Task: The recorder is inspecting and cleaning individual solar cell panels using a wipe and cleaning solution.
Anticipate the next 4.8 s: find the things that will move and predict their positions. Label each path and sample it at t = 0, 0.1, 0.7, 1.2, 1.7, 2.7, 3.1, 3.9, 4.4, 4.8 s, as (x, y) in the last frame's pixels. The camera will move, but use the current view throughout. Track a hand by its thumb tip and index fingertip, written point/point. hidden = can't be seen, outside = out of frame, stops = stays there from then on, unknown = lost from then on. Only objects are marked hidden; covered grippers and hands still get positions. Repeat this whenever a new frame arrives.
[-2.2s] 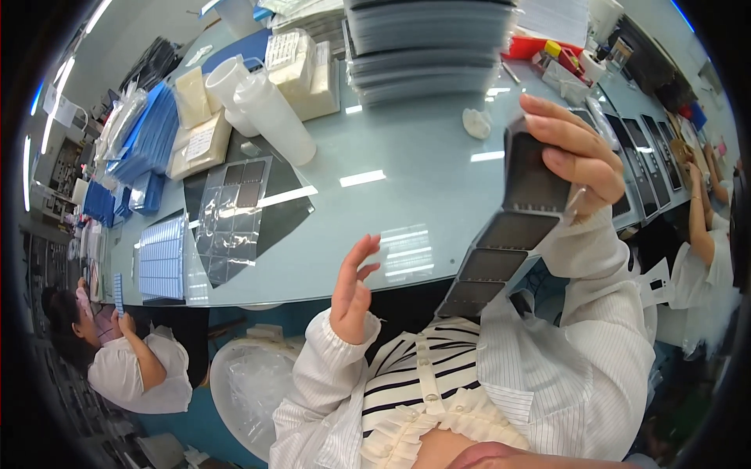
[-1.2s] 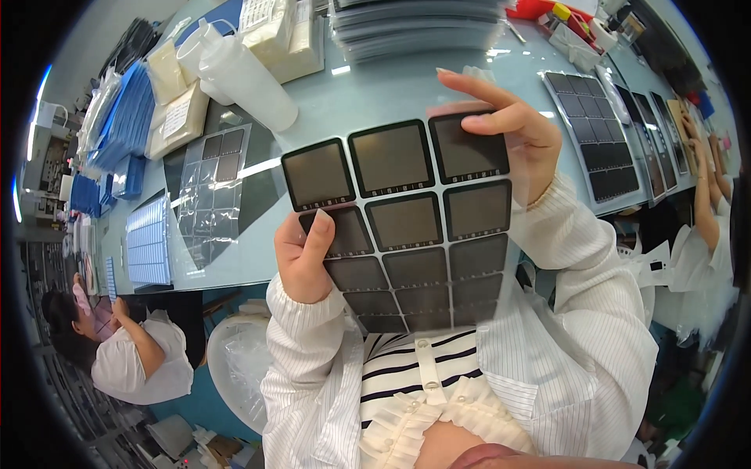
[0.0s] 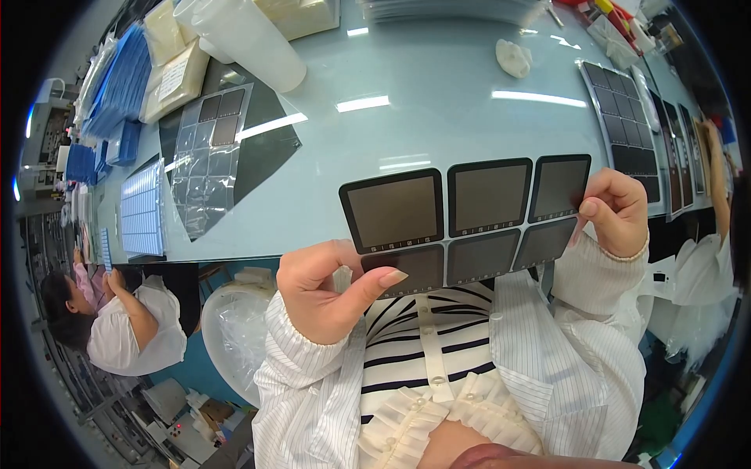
full sheet of dark panels: (479, 246) (479, 247) (458, 248) (419, 255) (406, 256) (401, 257) (403, 251) (427, 218) (416, 211) (430, 219)
left hand: (400, 270)/(353, 288) (399, 272)/(351, 289) (366, 268)/(335, 283) (319, 260)/(301, 282) (302, 251)/(298, 265) (297, 244)/(293, 252) (313, 219)/(312, 225) (311, 275)/(317, 236) (308, 268)/(302, 290) (326, 286)/(317, 304)
right hand: (588, 206)/(587, 206) (587, 205)/(585, 206) (570, 215)/(571, 215) (544, 228)/(548, 226) (541, 241)/(534, 238) (526, 204)/(498, 214) (508, 208)/(464, 201) (554, 164)/(534, 154) (582, 155)/(559, 124) (583, 159)/(558, 127)

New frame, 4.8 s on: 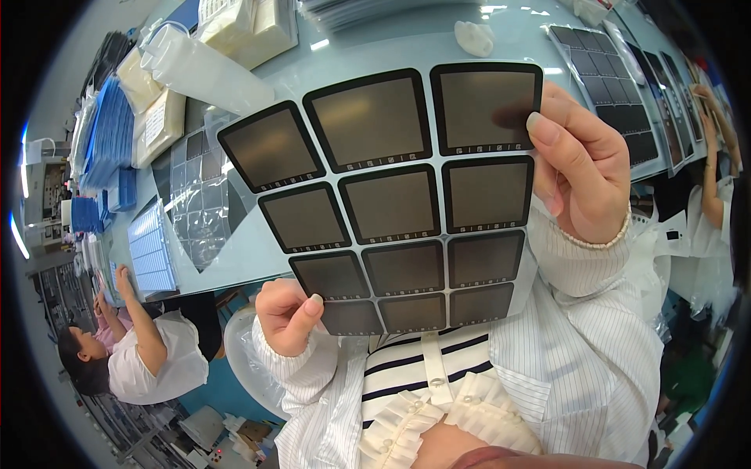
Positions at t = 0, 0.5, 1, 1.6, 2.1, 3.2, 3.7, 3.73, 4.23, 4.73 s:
full sheet of dark panels: (394, 223) (455, 223) (469, 204) (465, 176) (419, 187) (379, 155) (398, 114) (399, 114) (429, 86) (458, 48)
single dark panel: hidden hidden hidden (513, 299) (495, 306) (487, 281) (489, 259) (489, 258) (503, 240) (526, 210)
left hand: (317, 299)/(313, 316) (366, 313)/(360, 321) (375, 310)/(368, 318) (364, 306)/(364, 303) (326, 306)/(332, 297) (301, 308)/(306, 300) (303, 293)/(310, 295) (303, 293)/(310, 296) (310, 276)/(315, 283) (305, 243)/(314, 249)
right hand: (546, 130)/(511, 101) (585, 124)/(567, 86) (596, 110)/(573, 74) (605, 58)/(576, 23) (587, 45)/(555, 17) outside outside outside outside unknown

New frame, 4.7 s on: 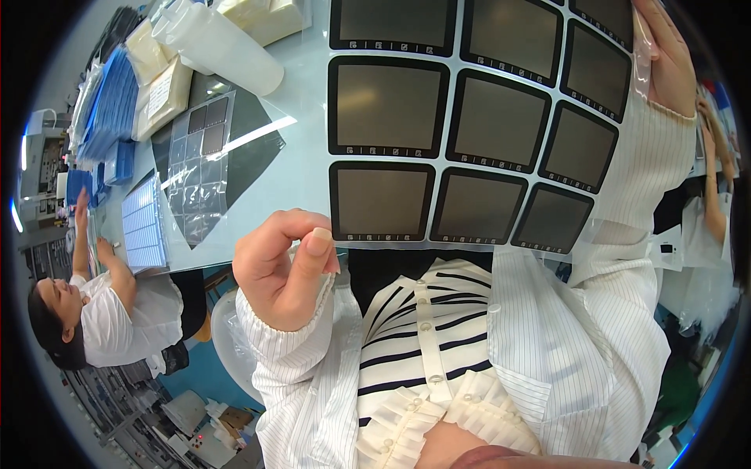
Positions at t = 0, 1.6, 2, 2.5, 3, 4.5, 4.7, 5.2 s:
full sheet of dark panels: (505, 53) (390, 105) (368, 90) (320, 96) (306, 110) (389, 56) (392, 60) (406, 153)
single dark panel: (553, 218) (482, 236) (442, 226) (412, 248) (385, 252) hidden hidden hidden
left hand: (318, 233)/(326, 239) (263, 229)/(274, 175) (369, 285)/(391, 247) (423, 271)/(428, 260) (390, 267)/(393, 260) (263, 263)/(261, 252) (275, 257)/(274, 245) (249, 283)/(284, 255)

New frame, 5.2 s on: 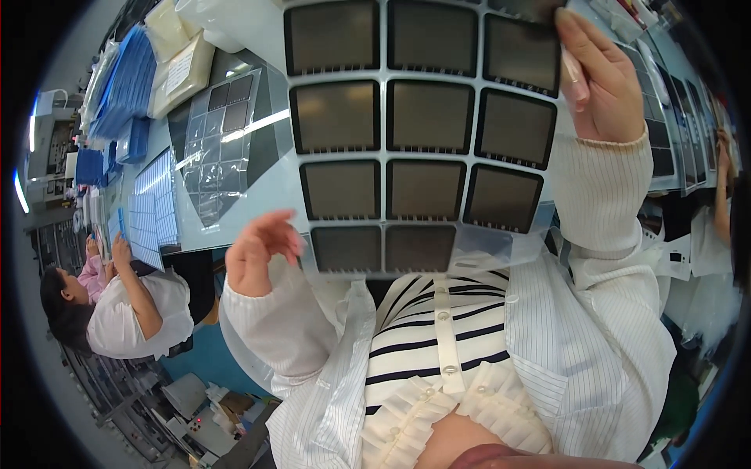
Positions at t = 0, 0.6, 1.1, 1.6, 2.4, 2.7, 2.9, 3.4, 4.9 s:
full sheet of dark panels: (429, 117) (455, 177) (460, 189) (464, 198) (462, 180) (456, 180) (455, 175) (451, 137) (424, 122)
left hand: (259, 244)/(298, 222) (355, 265)/(352, 218) (359, 275)/(350, 223) (359, 283)/(351, 225) (364, 272)/(360, 212) (358, 268)/(355, 209) (357, 264)/(351, 204) (354, 225)/(349, 177) (357, 190)/(345, 155)
right hand: (568, 14)/(550, 21) (523, 63)/(521, 76) (533, 68)/(521, 67) (553, 66)/(527, 60) (550, 66)/(526, 53) (553, 65)/(525, 47) (551, 62)/(522, 45) (528, 30)/(506, 25) (509, 30)/(464, 58)

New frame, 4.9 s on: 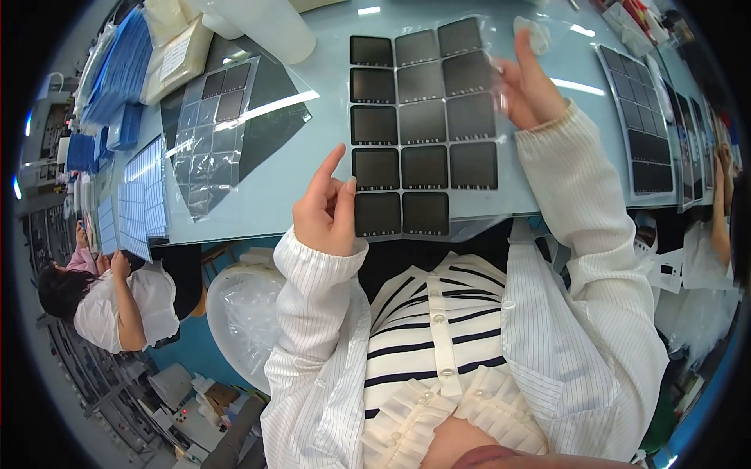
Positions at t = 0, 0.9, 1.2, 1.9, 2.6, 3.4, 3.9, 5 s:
full sheet of dark panels: (422, 122) (409, 116) stops
clear film with a few panels: (212, 131) (212, 131) (212, 131) (212, 131) (208, 131) (263, 232) (349, 282) (232, 114)
single dark panel: (214, 84) (214, 84) (214, 84) (214, 84) (214, 84) (286, 129) (400, 178) (526, 179)
left hand: (349, 188)/(338, 152) (220, 155)/(209, 142) (266, 150)/(254, 127) (352, 162)/(343, 115) (199, 138)/(168, 139) (224, 237)/(229, 229) (327, 290)/(340, 271) (206, 129)/(174, 131)
right hand: (517, 33)/(468, 58) (498, 201)/(500, 139) (507, 207)/(512, 143) (510, 214)/(516, 143) (504, 209)/(505, 135) (431, 224)/(420, 144) (396, 256)/(357, 173) (511, 209)/(514, 137)

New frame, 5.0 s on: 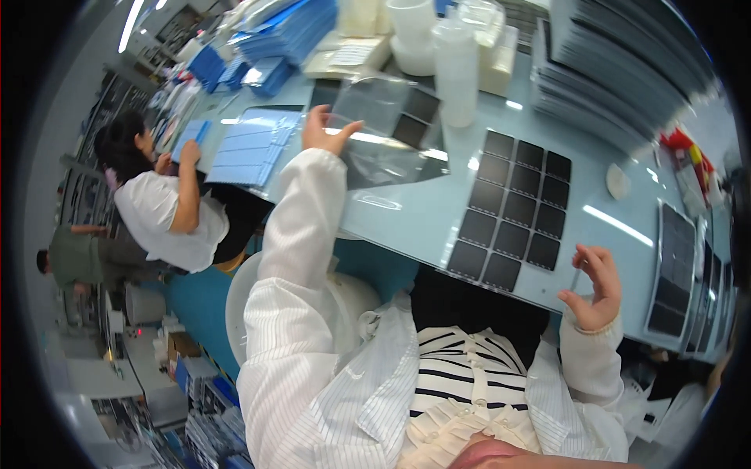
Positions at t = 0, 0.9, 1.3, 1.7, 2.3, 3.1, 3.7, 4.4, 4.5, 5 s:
clear film with a few panels: (381, 129) (364, 143) stops
single dark panel: (577, 281) (530, 280) (529, 279) (534, 279) (534, 279) (534, 279) (534, 279) (534, 279) hidden hidden
crumpled white wipe: (617, 181) (617, 181) (617, 181) (617, 181) (508, 211) (481, 220) (472, 233) (517, 183) (464, 231) (532, 181)
left hand: (358, 127)/(328, 110) (410, 185)/(403, 159) (458, 226)/(471, 200) (447, 222)/(469, 198) (445, 223)/(465, 196) (451, 225)/(466, 196) (435, 215)/(444, 188) (402, 182)/(408, 164) (399, 182)/(405, 164) (406, 179)/(413, 161)
right hand: (561, 296)/(583, 246) (530, 304)/(543, 283) (527, 306)/(541, 281) (615, 200)/(630, 176) (527, 219)/(526, 203) (501, 214)/(507, 199) (494, 229)/(498, 216) (515, 193)/(525, 185) (482, 221)/(491, 209) (520, 190)/(527, 180)

